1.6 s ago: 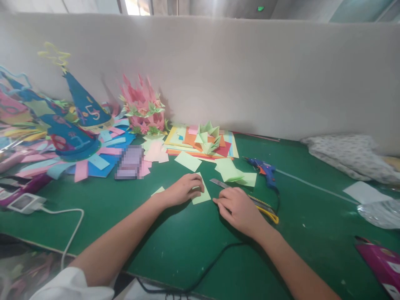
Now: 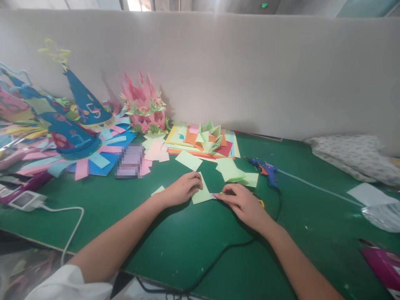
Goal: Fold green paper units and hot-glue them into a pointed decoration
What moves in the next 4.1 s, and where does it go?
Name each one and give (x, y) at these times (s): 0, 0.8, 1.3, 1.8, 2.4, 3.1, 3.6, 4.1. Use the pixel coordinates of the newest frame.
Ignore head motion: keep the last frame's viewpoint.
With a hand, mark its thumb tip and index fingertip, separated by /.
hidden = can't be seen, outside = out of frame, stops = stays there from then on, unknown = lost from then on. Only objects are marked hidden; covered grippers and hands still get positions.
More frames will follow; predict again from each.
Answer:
yellow utility knife: (233, 199) (231, 199) (229, 201) (227, 203) (250, 199) stops
light green paper sheet: (201, 190) (200, 189) (201, 190) (200, 191) (201, 191) (201, 188) (192, 163) (192, 159)
left hand: (199, 187)/(203, 191) (199, 188)/(203, 191) (199, 188)/(203, 191) (201, 187)/(207, 189) (199, 185)/(206, 175) (201, 188)/(204, 174) (180, 169)/(186, 156) (171, 166)/(183, 157)
right hand: (227, 198)/(213, 195) (230, 199)/(215, 199) (227, 201)/(212, 200) (229, 204)/(214, 205) (218, 202)/(209, 196) (214, 200)/(206, 192) (219, 196)/(210, 190) (245, 181)/(235, 170)

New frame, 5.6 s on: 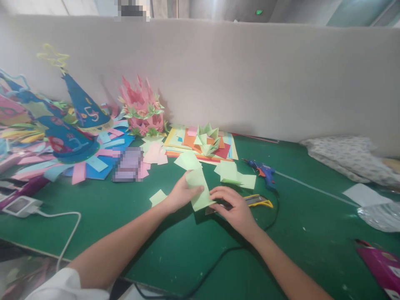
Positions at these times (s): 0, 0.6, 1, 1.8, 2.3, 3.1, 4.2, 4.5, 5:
yellow utility knife: (245, 202) (245, 202) (245, 202) (245, 202) (245, 202) (245, 202) (238, 205) (236, 205) (240, 197)
light green paper sheet: (199, 189) (206, 189) (206, 191) (207, 192) (206, 187) (201, 186) stops
left hand: (207, 187)/(200, 174) (211, 196)/(207, 179) (211, 196)/(205, 179) (210, 195)/(205, 181) (202, 189)/(196, 172) (195, 189)/(201, 192) (197, 188)/(201, 189) (199, 189)/(203, 191) (206, 203)/(203, 187)
right hand: (212, 202)/(211, 200) (214, 198)/(218, 201) (214, 197)/(216, 197) (215, 196)/(219, 203) (219, 192)/(217, 188) (213, 208)/(201, 203) (225, 203)/(219, 203) (239, 209)/(231, 201) (239, 198)/(232, 190)

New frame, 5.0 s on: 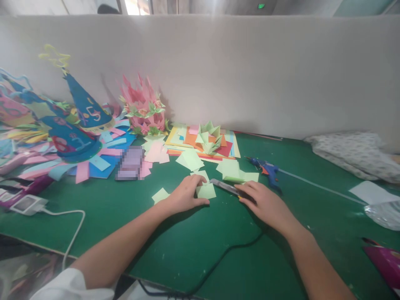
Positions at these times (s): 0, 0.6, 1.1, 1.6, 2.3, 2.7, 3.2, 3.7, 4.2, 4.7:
yellow utility knife: (242, 195) (235, 198) (232, 200) (233, 200) (240, 199) (243, 198) (233, 200) stops
left hand: (208, 201)/(206, 185) (205, 191)/(208, 194) (203, 189)/(207, 194) (204, 190)/(208, 194) (203, 188)/(205, 190) (203, 201)/(208, 186) (200, 188)/(206, 191) (199, 188)/(206, 191) (206, 194)/(207, 188) (199, 178)/(200, 175)
right hand: (242, 196)/(234, 188) (233, 200)/(219, 193) (229, 199)/(215, 195) (229, 199)/(214, 197) (240, 200)/(226, 196) (243, 198)/(230, 194) (229, 201)/(215, 196) (230, 204)/(215, 201) (224, 205)/(216, 196) (218, 206)/(208, 200)

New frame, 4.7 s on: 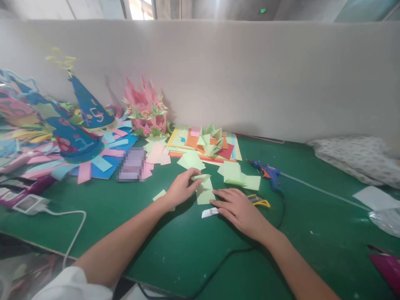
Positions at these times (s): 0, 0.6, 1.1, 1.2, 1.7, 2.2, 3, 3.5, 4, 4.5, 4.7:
light green paper sheet: (205, 193) (203, 175) (200, 173) (200, 173) (202, 171) (196, 164) (194, 161) stops
light green paper sheet: (233, 173) (233, 173) (233, 173) (233, 173) (233, 173) (236, 173) (239, 177) (208, 181) (212, 186) (214, 186) (211, 189)
small light green paper offcut: (200, 178) (178, 186) (165, 196) stops
left hand: (200, 181)/(201, 177) (177, 192)/(182, 190) (173, 190)/(176, 190) (173, 190)/(176, 189) (204, 196)/(207, 187) (206, 195)/(206, 177) (206, 194)/(209, 179) (213, 200)/(214, 179) (213, 196)/(211, 178) (214, 198)/(212, 177) (212, 195)/(210, 179)
right hand: (220, 209)/(209, 203) (219, 199)/(210, 188) (240, 186)/(233, 175) (241, 186)/(234, 180) (240, 185)/(235, 187) (246, 183)/(241, 184) (253, 179)/(249, 179) (223, 196)/(216, 193) (218, 194)/(227, 177) (219, 193)/(227, 181) (218, 194)/(224, 182)

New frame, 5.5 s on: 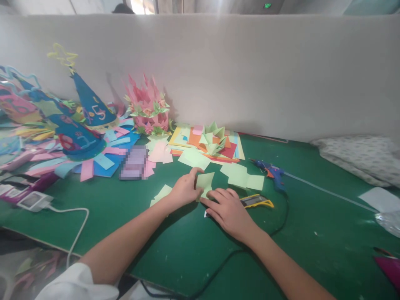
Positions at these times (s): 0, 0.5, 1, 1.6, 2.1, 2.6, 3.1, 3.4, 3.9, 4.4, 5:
yellow utility knife: (244, 203) (244, 203) (244, 203) (244, 203) (239, 205) (243, 200) (235, 201) (236, 202) (235, 205) (234, 206) (232, 209)
left hand: (199, 190)/(204, 174) (199, 190)/(205, 174) (201, 189)/(205, 169) (199, 202)/(205, 196) (202, 202)/(209, 185) (202, 202)/(207, 191) (203, 189)/(207, 194) stops
right hand: (207, 208)/(199, 200) (206, 208)/(199, 203) (216, 200)/(216, 209) (217, 202)/(211, 206) (240, 208)/(230, 200) (237, 200)/(227, 192) (230, 200)/(217, 196) (233, 200)/(217, 197) (233, 201)/(217, 198) (230, 205)/(215, 200) (231, 207)/(215, 204)

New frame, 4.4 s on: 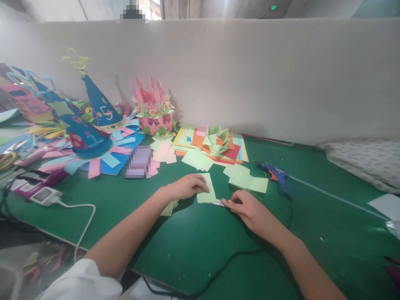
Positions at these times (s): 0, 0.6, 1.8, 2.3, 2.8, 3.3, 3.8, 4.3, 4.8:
yellow utility knife: (238, 207) (235, 209) (259, 203) stops
light green paper sheet: (206, 188) (206, 189) (208, 190) (208, 196) (214, 189) (202, 166) (200, 161) stops
light green paper sheet: (240, 176) (240, 176) (240, 176) (240, 176) (240, 176) (240, 174) (241, 178) (210, 187) (211, 191)
small light green paper offcut: hidden hidden (195, 188) (179, 200) (179, 200) (179, 200) (179, 200) hidden hidden
left hand: (203, 189)/(210, 194) (203, 189)/(210, 193) (195, 200)/(199, 184) (195, 185)/(193, 173) (208, 200)/(209, 172) (197, 178)/(199, 165) (202, 176)/(203, 168) (208, 191)/(210, 188) (207, 190)/(213, 194)
right hand: (233, 206)/(218, 201) (233, 209)/(218, 205) (218, 211)/(209, 200) (218, 209)/(216, 210) (229, 203)/(221, 197) (247, 191)/(240, 174) (255, 187)/(248, 185) (226, 201)/(219, 202) (223, 196)/(220, 191)

